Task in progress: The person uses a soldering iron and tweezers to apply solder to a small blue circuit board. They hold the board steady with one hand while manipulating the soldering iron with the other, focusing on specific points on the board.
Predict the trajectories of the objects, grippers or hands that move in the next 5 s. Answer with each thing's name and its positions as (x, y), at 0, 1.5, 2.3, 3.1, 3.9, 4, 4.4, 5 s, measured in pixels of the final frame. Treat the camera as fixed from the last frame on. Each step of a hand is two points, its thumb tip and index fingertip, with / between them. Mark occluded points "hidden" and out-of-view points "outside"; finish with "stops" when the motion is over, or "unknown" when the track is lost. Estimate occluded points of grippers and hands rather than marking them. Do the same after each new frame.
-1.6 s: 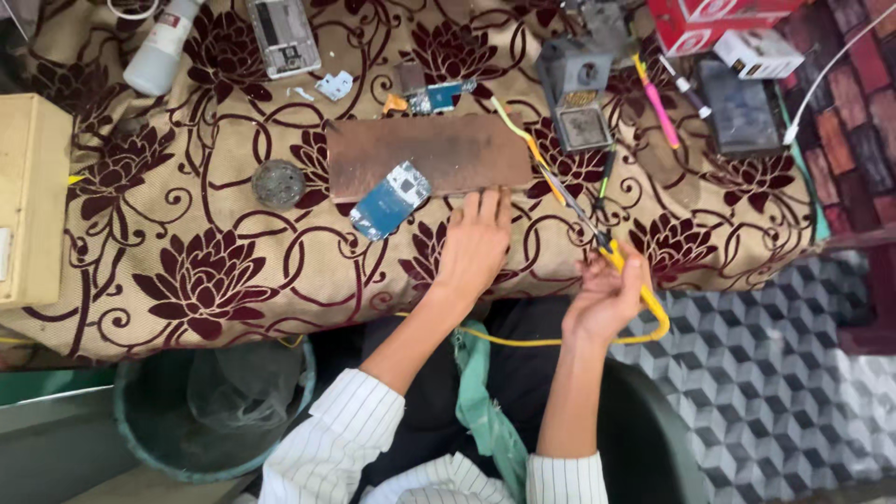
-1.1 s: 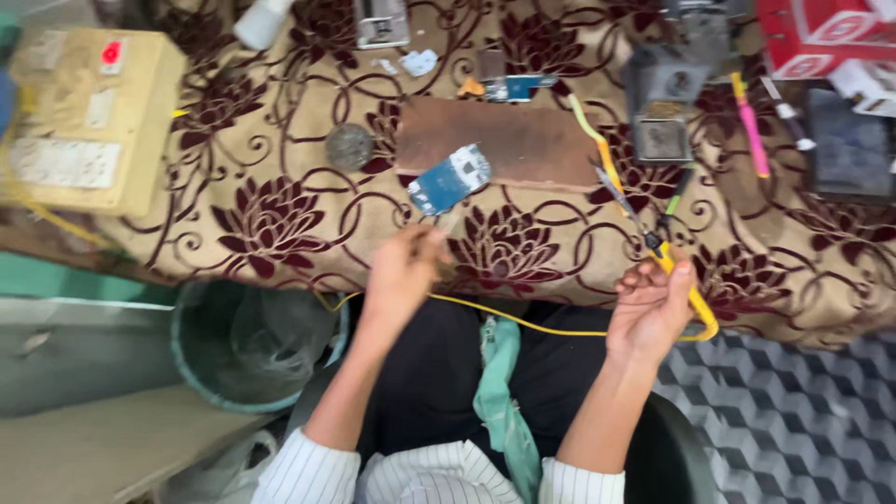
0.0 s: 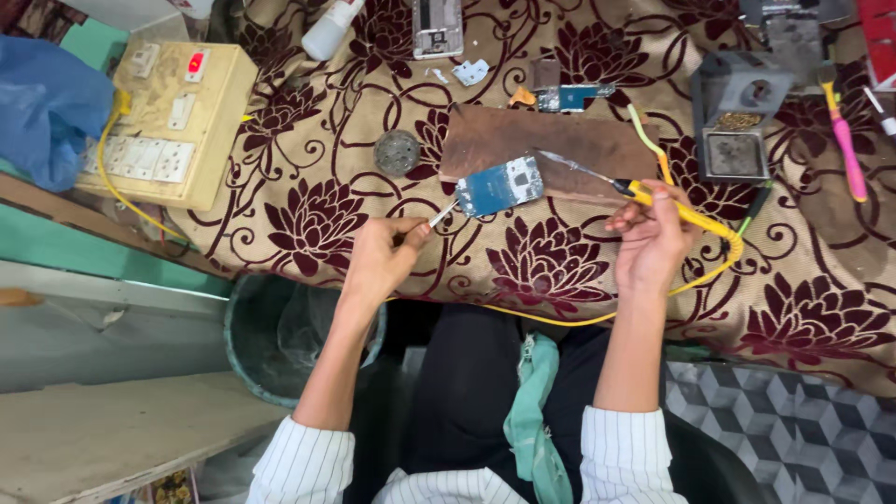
yellow soldering iron: (652, 197) (672, 207) (504, 148) (498, 145) (690, 191) (682, 200) (670, 236) (662, 231)
metal tweezers: (440, 217) (464, 203) hidden hidden (475, 204) (465, 210) (453, 214) (449, 229)
rectangular blue circuit board: (500, 186) (512, 190) (506, 202) (528, 191) (518, 190) (513, 192) (507, 199) (507, 210)
left hand: (426, 227)/(428, 227) (492, 217)/(452, 206) (487, 201)/(484, 215) (487, 199)/(484, 211) (475, 197)/(463, 218) (474, 198)/(459, 219) (471, 212)/(464, 219) (441, 228)/(440, 249)
right hand: (665, 186)/(649, 183) (689, 205)/(668, 199) (492, 144)/(490, 139) (479, 140)/(481, 135) (699, 183)/(687, 182) (683, 192)/(678, 188) (686, 230)/(668, 231) (669, 225)/(656, 224)

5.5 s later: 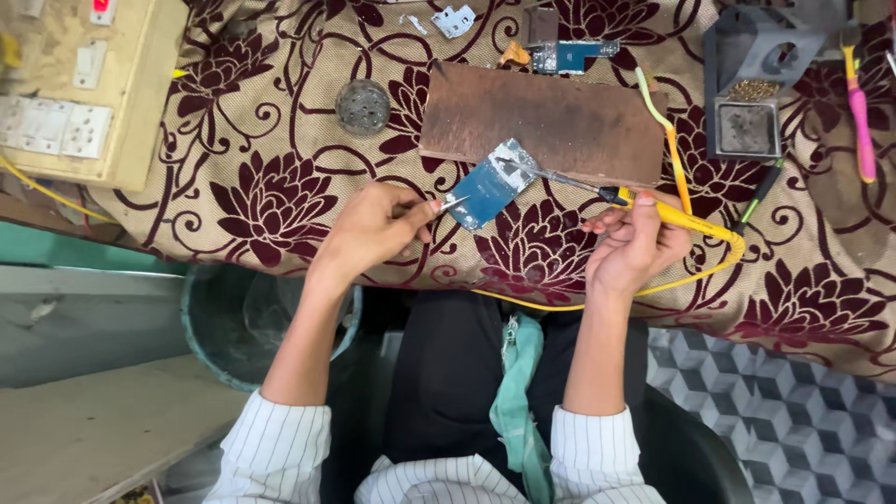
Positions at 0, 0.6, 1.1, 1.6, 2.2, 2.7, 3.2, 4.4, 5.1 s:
yellow soldering iron: (641, 203) (657, 199) (650, 216) (656, 216) (634, 235) (628, 230) (627, 237) (617, 234) (637, 248)
metal tweezers: (440, 209) (441, 184) (430, 170) (440, 178) (438, 188) (437, 186) (435, 189) (441, 189) (448, 190)
left hand: (436, 207)/(425, 230) (445, 183)/(440, 197) (453, 175)/(426, 183) (467, 190)/(432, 188) (455, 180)/(444, 180) (455, 181)/(443, 184) (452, 184)/(441, 182) (455, 188)/(445, 193) (463, 187)/(448, 179)
right hand: (650, 196)/(637, 198) (665, 194)/(654, 192) (653, 210)/(645, 206) (663, 209)/(649, 205) (639, 229)/(636, 222) (629, 224)/(628, 217) (628, 229)/(628, 223) (619, 231)/(619, 215) (642, 243)/(643, 228)

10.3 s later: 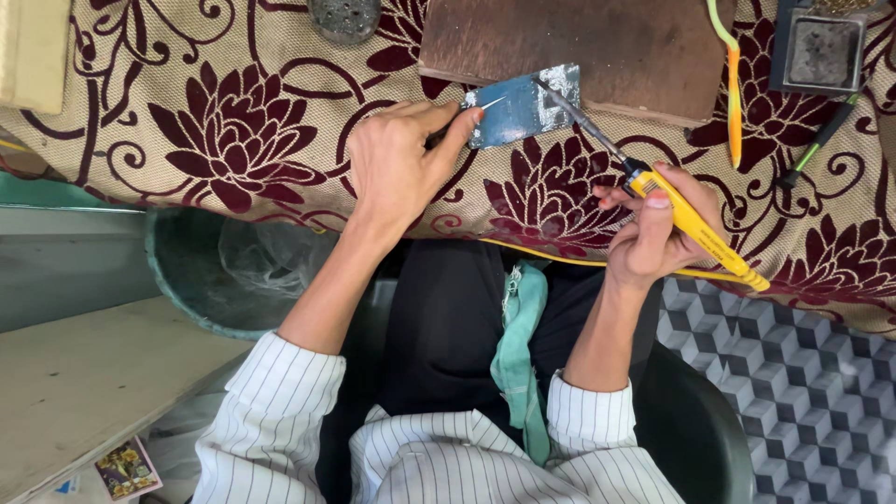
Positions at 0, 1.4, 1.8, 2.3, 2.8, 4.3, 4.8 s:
yellow soldering iron: (655, 192) (665, 192) (666, 192) (700, 181) (710, 176) (666, 188) (662, 194)
metal tweezers: (455, 125) (457, 123) (457, 123) (453, 121) (459, 105) (448, 111) (446, 113)
left hand: (476, 113)/(457, 106) (479, 113)/(459, 107) (476, 113)/(457, 106) (474, 110)/(460, 114) (463, 99)/(454, 126) (472, 103)/(452, 101) (470, 104)/(450, 101)
right hand: (664, 192)/(668, 172) (675, 192)/(676, 173) (678, 194)/(679, 172) (717, 185)/(701, 168) (728, 181)/(709, 165) (673, 187)/(671, 172) (671, 192)/(669, 175)

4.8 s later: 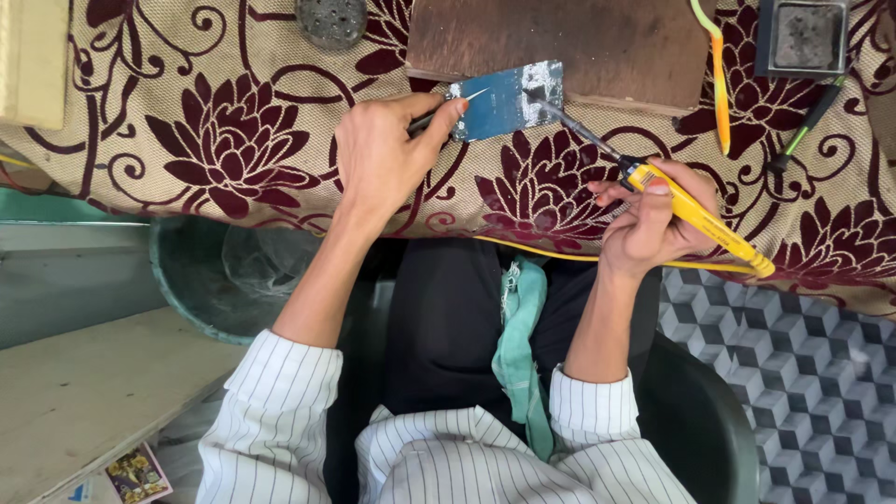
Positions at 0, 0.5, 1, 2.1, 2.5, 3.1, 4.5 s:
yellow soldering iron: (657, 185) (659, 186) (656, 185) (667, 183) (662, 182) (669, 183) (686, 178)
right hand: (665, 183)/(663, 166) (669, 185)/(665, 169) (668, 183)/(665, 166) (677, 182)/(676, 163) (675, 179)/(671, 162) (679, 183)/(674, 163) (696, 179)/(687, 172)

